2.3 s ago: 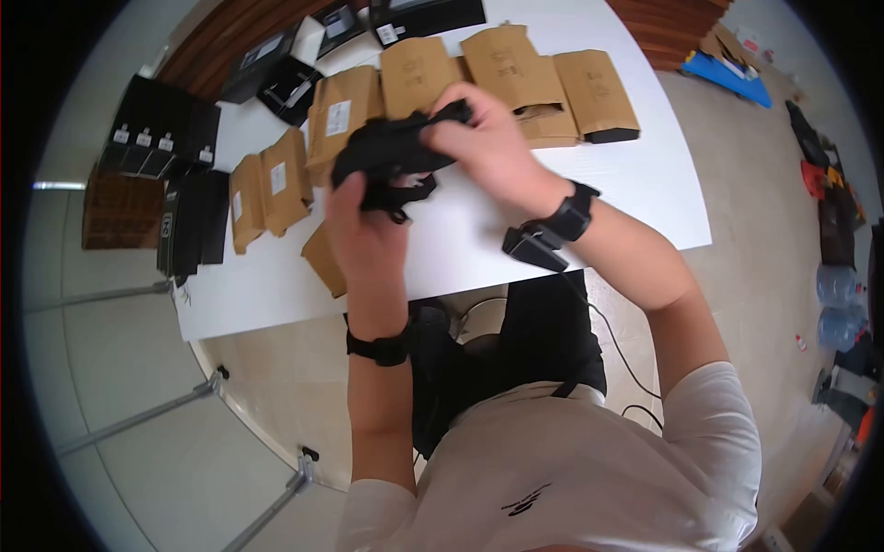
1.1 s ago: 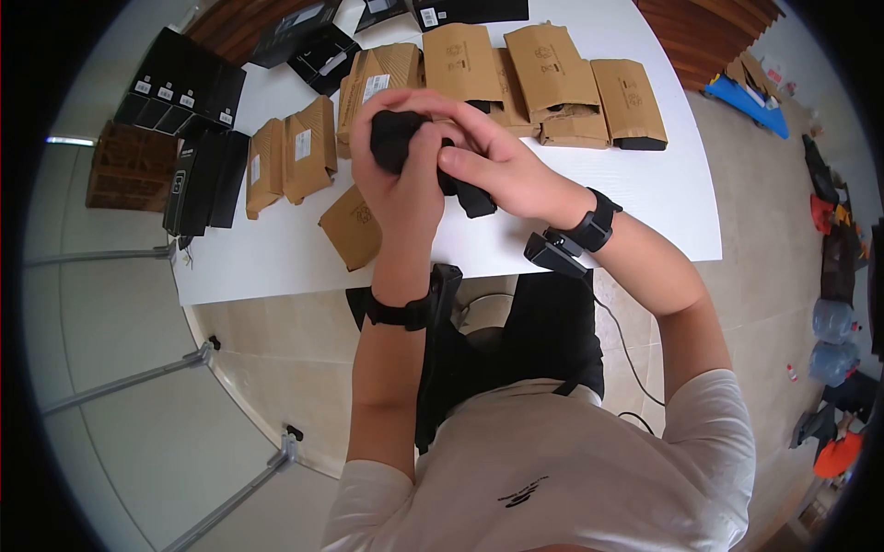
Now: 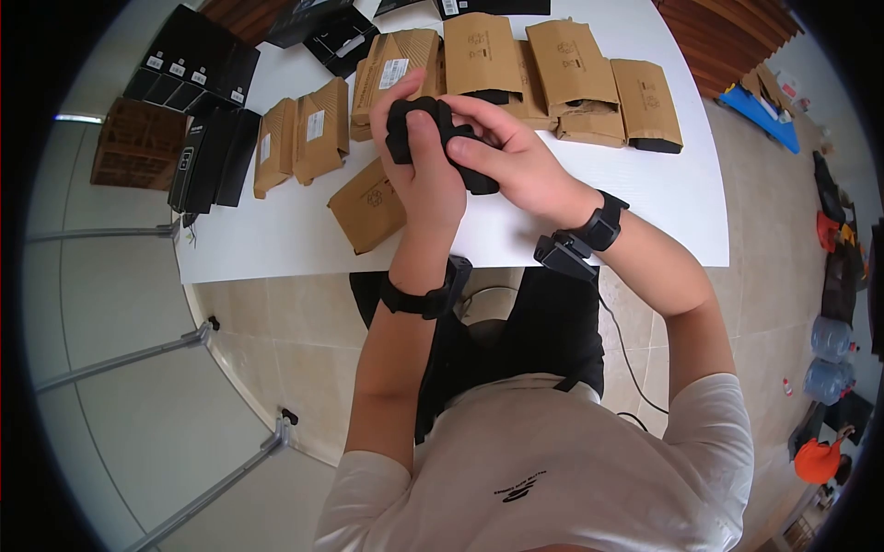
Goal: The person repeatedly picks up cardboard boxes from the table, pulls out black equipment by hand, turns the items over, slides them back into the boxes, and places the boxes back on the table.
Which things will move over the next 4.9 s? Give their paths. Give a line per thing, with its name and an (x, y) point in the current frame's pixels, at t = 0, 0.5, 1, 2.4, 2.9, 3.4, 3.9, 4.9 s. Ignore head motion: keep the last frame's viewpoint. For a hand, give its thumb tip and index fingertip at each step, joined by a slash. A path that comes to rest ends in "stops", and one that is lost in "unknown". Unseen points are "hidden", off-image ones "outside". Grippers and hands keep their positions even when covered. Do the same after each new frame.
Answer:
black fabric pouch with straps: (441, 141) (440, 143) (445, 142) (460, 156) (458, 154) (453, 142) stops
brown cardboard box with recycling marks: (369, 207) (369, 207) (391, 190) hidden (407, 184) (404, 182) (411, 181) hidden
left hand: (414, 109)/(409, 81) (422, 143)/(404, 103) (391, 235)/(346, 181) unknown
right hand: (452, 147)/(431, 102) (461, 133)/(431, 105) (456, 141)/(435, 120) (462, 155)/(447, 120) (455, 145)/(441, 125) (451, 150)/(444, 126) (456, 146)/(449, 140) (453, 127)/(462, 131)

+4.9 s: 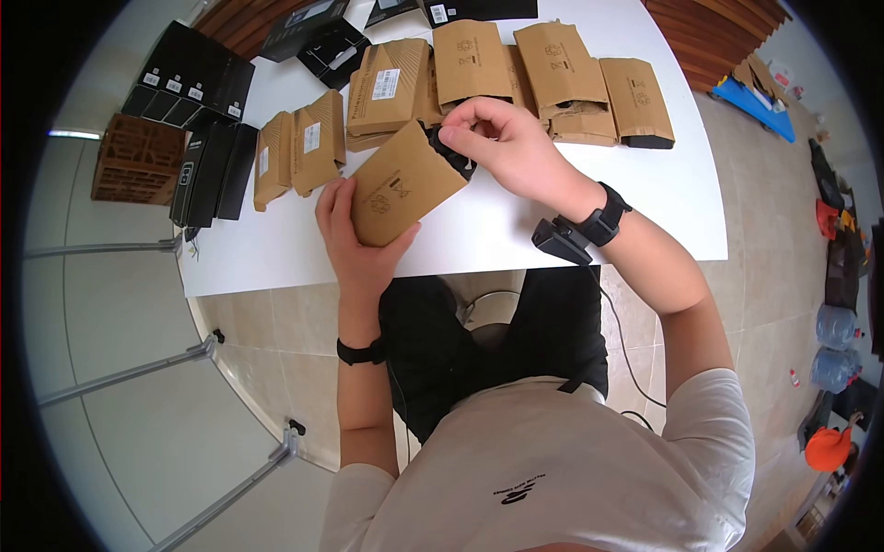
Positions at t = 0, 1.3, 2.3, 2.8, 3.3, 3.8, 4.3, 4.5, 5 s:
brown cardboard box with recycling marks: hidden (412, 181) (409, 197) (397, 190) (284, 137) (312, 117) stops
right hand: (444, 134)/(453, 138) (446, 155)/(438, 152) (439, 151)/(436, 143) (429, 176)/(427, 157) (439, 168)/(428, 152) (444, 176)/(427, 161) (442, 177)/(429, 172) stops

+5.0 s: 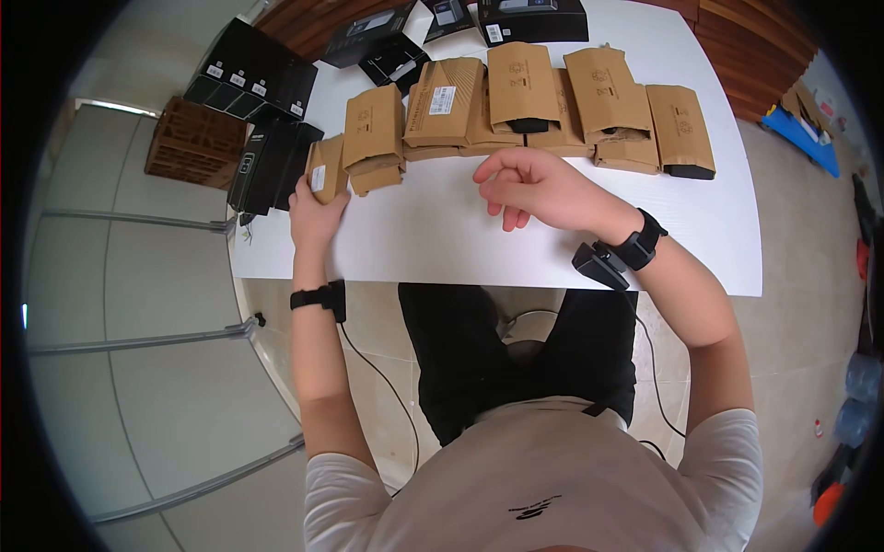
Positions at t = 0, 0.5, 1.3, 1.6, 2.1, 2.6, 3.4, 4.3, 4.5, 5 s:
brown cardboard box with white label: (326, 168) (353, 237) (482, 246) (444, 255) (438, 256) (448, 251) (431, 246) (482, 222) (469, 216) (476, 232)
black fabric pouch with clip: hidden (374, 198) (495, 214) (475, 191) (488, 179) (498, 185) (499, 188) (496, 181) (468, 170) (484, 190)
left hand: (346, 194)/(303, 177) (354, 277)/(316, 222) (422, 293)/(422, 219) (407, 288)/(391, 219) (418, 274)/(397, 211) (427, 276)/(407, 214) (427, 282)/(400, 219) (451, 269)/(422, 207) (438, 264)/(401, 206) (444, 275)/(415, 213)
right hand: (488, 192)/(479, 190) (491, 195)/(473, 179) (512, 246)/(494, 215) (492, 214)/(484, 169) (493, 176)/(486, 153) (492, 176)/(485, 154) (499, 167)/(487, 151) (496, 165)/(487, 159) (497, 170)/(488, 167) (496, 203)/(488, 200)

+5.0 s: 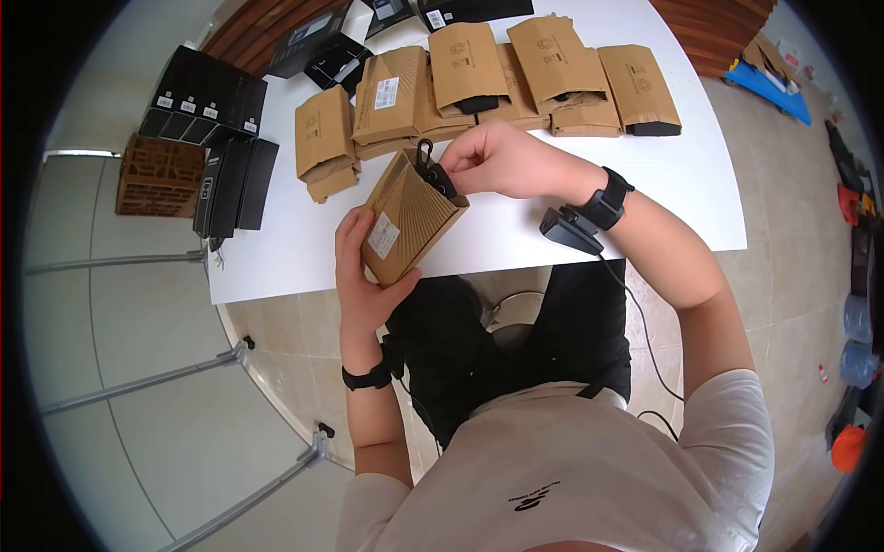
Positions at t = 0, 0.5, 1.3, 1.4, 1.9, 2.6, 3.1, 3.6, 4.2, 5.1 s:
brown cardboard box with white label: (409, 218) (405, 218) (406, 225) (408, 228) (419, 233) (418, 216) (425, 215) (432, 214) (262, 253) (285, 174)
black fabric pouch with clip: (435, 177) (430, 175) (431, 189) (438, 196) (451, 204) (454, 183) (464, 187) (473, 183) hidden hidden
left hand: (410, 270)/(369, 211) (409, 268)/(368, 210) (408, 277)/(368, 217) (408, 282)/(368, 217) (417, 291)/(383, 223) (421, 282)/(392, 211) (427, 275)/(394, 206) (431, 272)/(394, 207) (286, 274)/(251, 263) (292, 206)/(270, 193)
right hand: (450, 188)/(441, 186) (442, 176)/(439, 171) (443, 188)/(426, 156) (444, 175)/(430, 160) (445, 165)/(446, 170) (442, 165)/(442, 162) (446, 159)/(443, 150) (451, 153)/(445, 149) (448, 166)/(437, 163) (450, 150)/(441, 154)

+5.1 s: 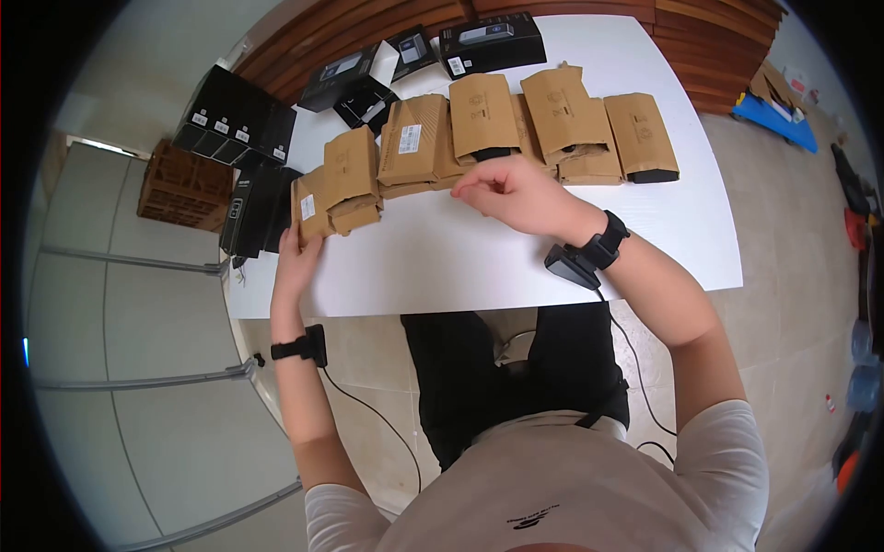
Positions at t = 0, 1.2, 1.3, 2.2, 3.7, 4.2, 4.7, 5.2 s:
brown cardboard sleeve box: (641, 135) (638, 133) (640, 133) (527, 252) (477, 248) (471, 237) (447, 233) (453, 233)
black buckled holster with white logo: (653, 177) (641, 178) (642, 178) (579, 278) (532, 250) (547, 223) (562, 217) (551, 247)
left hand: (318, 236)/(297, 220) (416, 286)/(386, 254) (415, 287)/(385, 255) (431, 270)/(423, 230) (430, 256)/(430, 212) (428, 252)/(421, 205) (401, 249)/(408, 210) (409, 245)/(411, 207)
right hand: (465, 198)/(457, 201) (645, 159)/(673, 181) (644, 162)/(671, 180) (555, 272)/(556, 246) (528, 288)/(537, 227) (570, 235)/(576, 187) (600, 214)/(599, 190) (562, 220)/(555, 201)

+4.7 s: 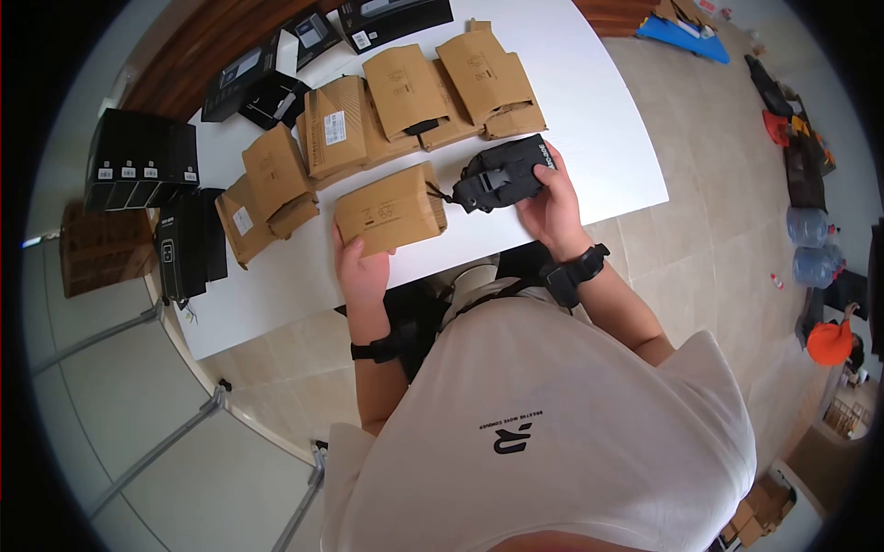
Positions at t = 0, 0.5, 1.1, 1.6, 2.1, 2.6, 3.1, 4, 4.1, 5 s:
brown cardboard sleeve box: (391, 210) (397, 208) (406, 224) (405, 223) (365, 224) (370, 222) (371, 223) (384, 221) (387, 219) (441, 214)
black buckled holster with white logo: (503, 175) (499, 205) (500, 233) (502, 233) (459, 241) (449, 236) (431, 235) (329, 213) (330, 212) (385, 210)
left hand: (358, 240)/(350, 199) (363, 233)/(353, 195) (376, 237)/(356, 192) (377, 250)/(358, 194) (350, 237)/(361, 203) (347, 230)/(358, 200) (339, 235)/(364, 201) (371, 242)/(378, 203) (384, 241)/(378, 204) (406, 220)/(391, 189)
right hand: (537, 166)/(530, 143) (505, 179)/(492, 161) (487, 214)/(468, 197) (484, 212)/(471, 201) (445, 216)/(435, 210) (457, 214)/(440, 200) (442, 207)/(437, 195) (441, 227)/(433, 224) (442, 223)/(433, 220) (470, 211)/(475, 183)

